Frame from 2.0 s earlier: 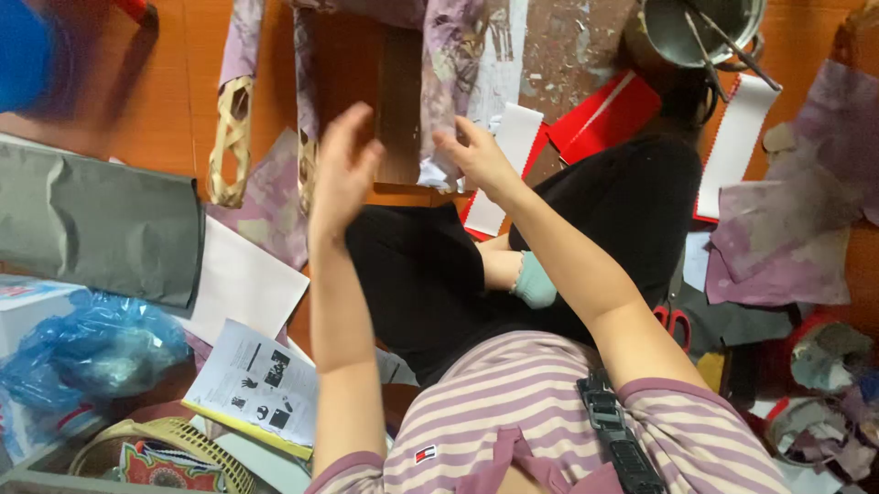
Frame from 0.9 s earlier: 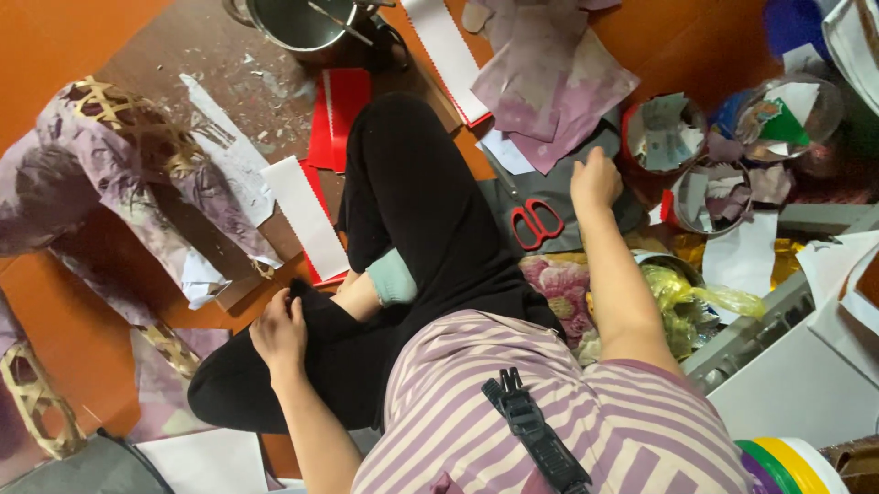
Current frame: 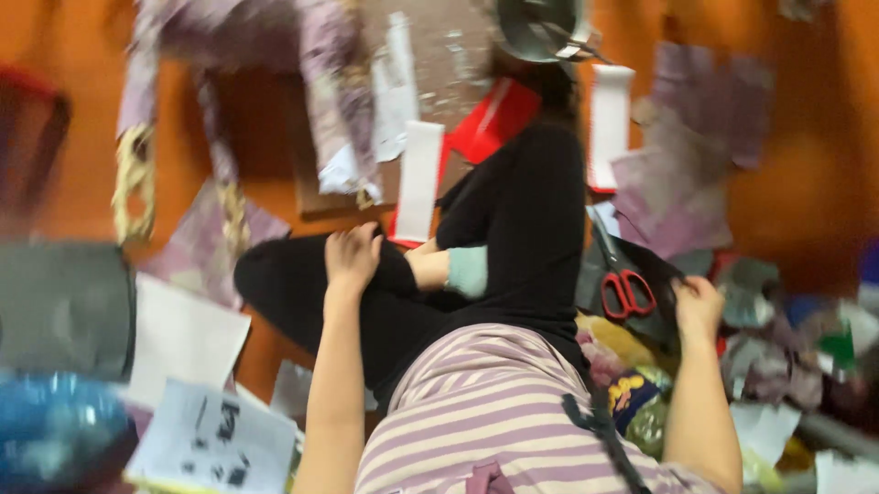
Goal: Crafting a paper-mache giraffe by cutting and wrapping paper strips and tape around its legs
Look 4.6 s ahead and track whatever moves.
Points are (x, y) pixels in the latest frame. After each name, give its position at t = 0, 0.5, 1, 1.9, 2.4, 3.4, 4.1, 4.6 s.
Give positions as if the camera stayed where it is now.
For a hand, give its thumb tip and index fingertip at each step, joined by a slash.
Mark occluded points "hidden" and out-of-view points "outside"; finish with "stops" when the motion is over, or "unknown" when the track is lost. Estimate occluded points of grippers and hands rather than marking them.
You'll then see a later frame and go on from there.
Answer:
bamboo giraffe frame covered in purple paper: (247, 34) (247, 34) (274, 49) (350, 110) stops
small dark grey paper sheet: (648, 285) (683, 270) (678, 238) (520, 193) (476, 262) (440, 244) (398, 253) (359, 209)
larger dark grey paper sheet: hidden hidden hidden hidden hidden (652, 267) (628, 244) (628, 244)
left hand: (380, 235)/(376, 227) (369, 223)/(366, 213) (331, 169)/(309, 130) (373, 226)/(419, 208) (442, 247)/(434, 230) (383, 230)/(404, 238) (362, 247)/(348, 223) (333, 208)/(344, 210)
right hand: (672, 276)/(681, 273) (734, 276)/(728, 252) (765, 238)/(760, 212) (526, 239)/(517, 220) (523, 234)/(515, 222) (669, 278)/(692, 259) (419, 235)/(414, 222) (394, 177)/(381, 141)

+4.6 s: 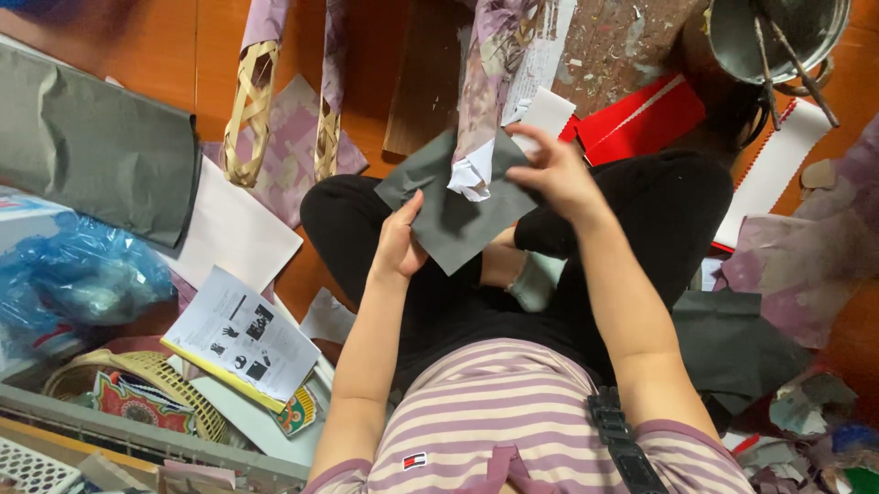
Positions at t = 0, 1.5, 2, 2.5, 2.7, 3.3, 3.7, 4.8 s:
bamboo giraffe frame covered in purple paper: (488, 55) (490, 41) (489, 41) (495, 42) (498, 31) (499, 33) (481, 19) (489, 28)
small dark grey paper sheet: (453, 203) (459, 164) (483, 169) (491, 175) (491, 177) (506, 185) (492, 180) (479, 189)
left hand: (424, 188)/(433, 191) (466, 152)/(447, 141) (489, 137)/(474, 111) (500, 133)/(462, 85) (509, 137)/(470, 82) (514, 160)/(477, 97) (520, 161)/(483, 103) (515, 153)/(486, 104)
right hand: (503, 179)/(504, 131) (481, 119)/(498, 90) (484, 124)/(497, 98) (484, 126)/(500, 99) (485, 130)/(498, 103) (503, 199)/(509, 190) (499, 192)/(503, 179) (494, 154)/(504, 143)

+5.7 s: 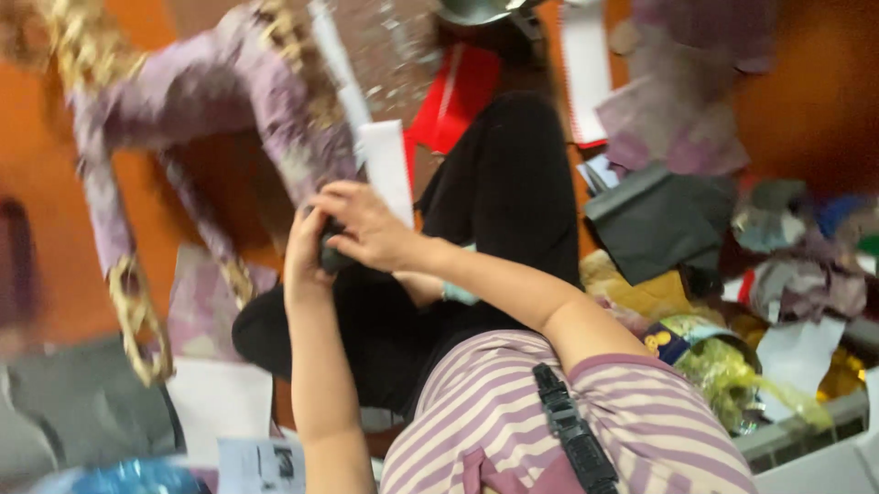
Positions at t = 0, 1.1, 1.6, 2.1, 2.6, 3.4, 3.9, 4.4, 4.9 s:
bamboo giraffe frame covered in purple paper: (192, 96) (204, 106) (188, 116) (188, 116) (188, 116) (180, 123) (161, 106) (179, 115) (152, 144)
small dark grey paper sheet: (334, 247) (343, 243) (331, 245) (331, 245) (331, 245) (333, 240) (319, 237) (336, 222) (315, 281)
red paper strip with white back: (585, 69) (585, 65) (605, 173) (510, 288) (625, 242) (493, 165) (570, 86) (452, 104) (372, 206)
long white strip with zigzag edges: hidden hidden hidden (483, 338) (545, 292) (535, 285) stops
left hand: (328, 197)/(326, 198) (340, 194)/(297, 178) (499, 319)/(487, 246) (445, 308)/(442, 299) (466, 323)/(480, 292) (322, 260)/(333, 229) (314, 236)/(336, 218) (320, 214)/(320, 193) (272, 260)/(286, 240)
right hand: (324, 242)/(309, 199) (590, 136)/(594, 135) (505, 264)/(494, 263) (499, 253)/(501, 237) (736, 149)/(771, 147) (455, 135)/(459, 137) outside (393, 143)/(378, 102) (322, 271)/(290, 253)

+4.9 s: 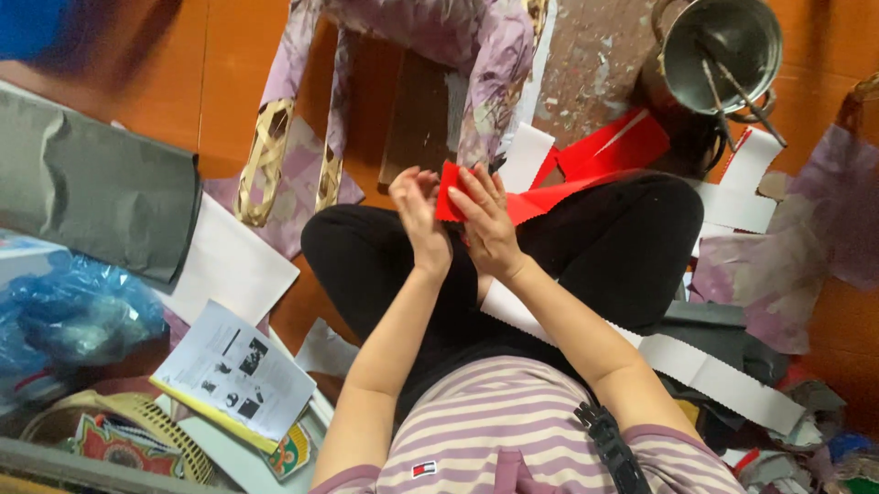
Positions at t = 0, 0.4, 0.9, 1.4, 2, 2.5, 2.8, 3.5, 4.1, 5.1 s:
bamboo giraffe frame covered in purple paper: (412, 27) (420, 50) (432, 49) (432, 49) (432, 49) (432, 49) (428, 46) (435, 45) (421, 41) (416, 58)
red paper strip with white back: (549, 196) (546, 202) (544, 203) (544, 196) (542, 203) (545, 201) (547, 192) (550, 172) (522, 177) (520, 71)
left hand: (413, 184)/(427, 174) (442, 206)/(446, 205) (457, 196)/(449, 202) (460, 195)/(452, 202) (432, 189)/(432, 197) (447, 192)/(455, 173) (496, 202)/(470, 170) (477, 178)/(470, 165) (404, 167)/(352, 136) (519, 158)/(546, 105)
right hand: (467, 222)/(450, 190) (456, 219)/(437, 186) (461, 240)/(463, 251) (476, 221)/(486, 218) (478, 202)/(481, 198) (480, 200)/(481, 202) (478, 202)/(479, 207) (456, 169)/(454, 175) (458, 169)/(459, 165) (469, 200)/(506, 158)

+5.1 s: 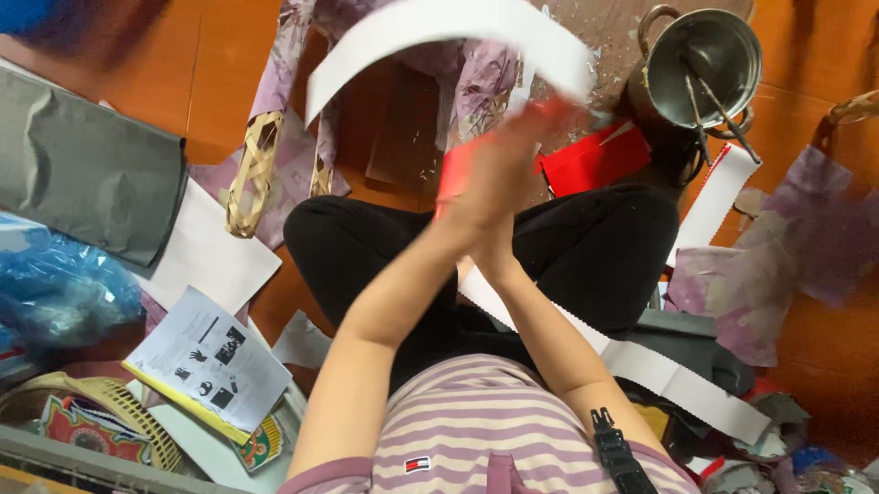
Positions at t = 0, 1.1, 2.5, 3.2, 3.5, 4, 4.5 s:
bamboo giraffe frame covered in purple paper: (405, 48) (399, 40) (380, 16) (393, 24) (397, 19) (393, 12) (385, 9)
red paper strip with white back: (508, 69) (543, 125) (490, 129) (520, 160) (460, 161) (439, 159) (476, 121)
left hand: (504, 156)/(532, 104) (481, 180)/(446, 136) (467, 149)/(421, 97) (465, 164)/(430, 117) (488, 175)/(449, 115) (449, 108)/(390, 49) (532, 146)/(552, 74)
right hand: (452, 195)/(491, 155) (446, 131)/(447, 145) (478, 151)/(479, 148) (577, 172)/(605, 155) (446, 114)/(443, 139) (450, 107)/(428, 116) (486, 123)/(484, 124)

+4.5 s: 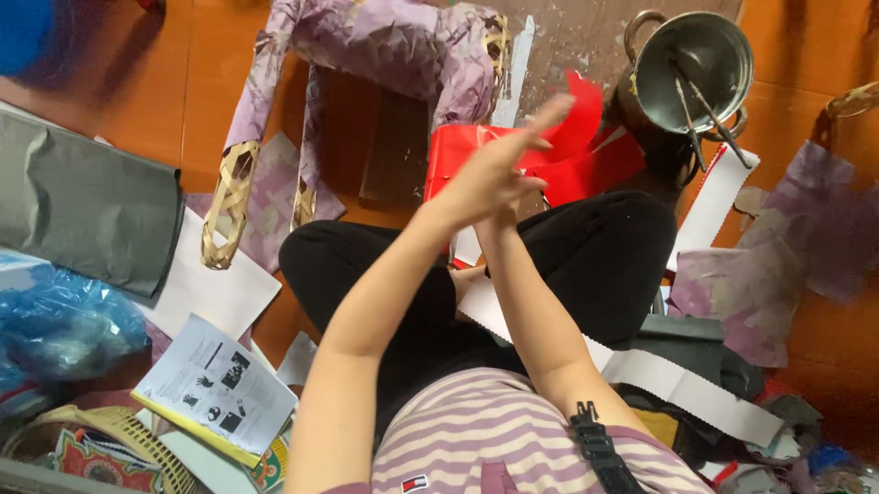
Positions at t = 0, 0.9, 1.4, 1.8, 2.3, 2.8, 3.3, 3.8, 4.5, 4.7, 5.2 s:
bamboo giraffe frame covered in purple paper: (378, 48) (380, 57) (380, 41) (383, 42) (383, 39) (388, 38) (388, 42) (383, 45) (382, 75) (427, 65) (450, 33)
small dark grey paper sheet: (438, 263) (438, 263) (438, 263) (438, 263) (438, 263) (438, 263) (438, 263) (438, 263) (424, 255) (502, 164) (548, 151)
red paper strip with white back: (474, 151) (445, 191) (440, 167) (453, 145) (440, 156) (441, 154) (443, 154) (446, 156) (446, 144) (501, 88) (545, 80)
left hand: (532, 175)/(547, 109) (474, 182)/(437, 127) (479, 139)/(463, 77) (484, 155)/(488, 100) (465, 166)/(422, 117) (470, 166)/(440, 117) (474, 163)/(448, 116) (472, 162)/(437, 118) (222, 251)/(215, 230) (285, 202)/(279, 184) (338, 224)/(338, 216)
right hand: (484, 149)/(483, 149) (452, 115)/(438, 135) (463, 105)/(440, 100) (498, 109)/(494, 110) (496, 91)/(494, 96) (503, 89)/(516, 68) (489, 86)/(494, 61) (498, 69)/(500, 62) (441, 253)/(449, 211) (510, 199)/(532, 163) (684, 303)/(684, 311)

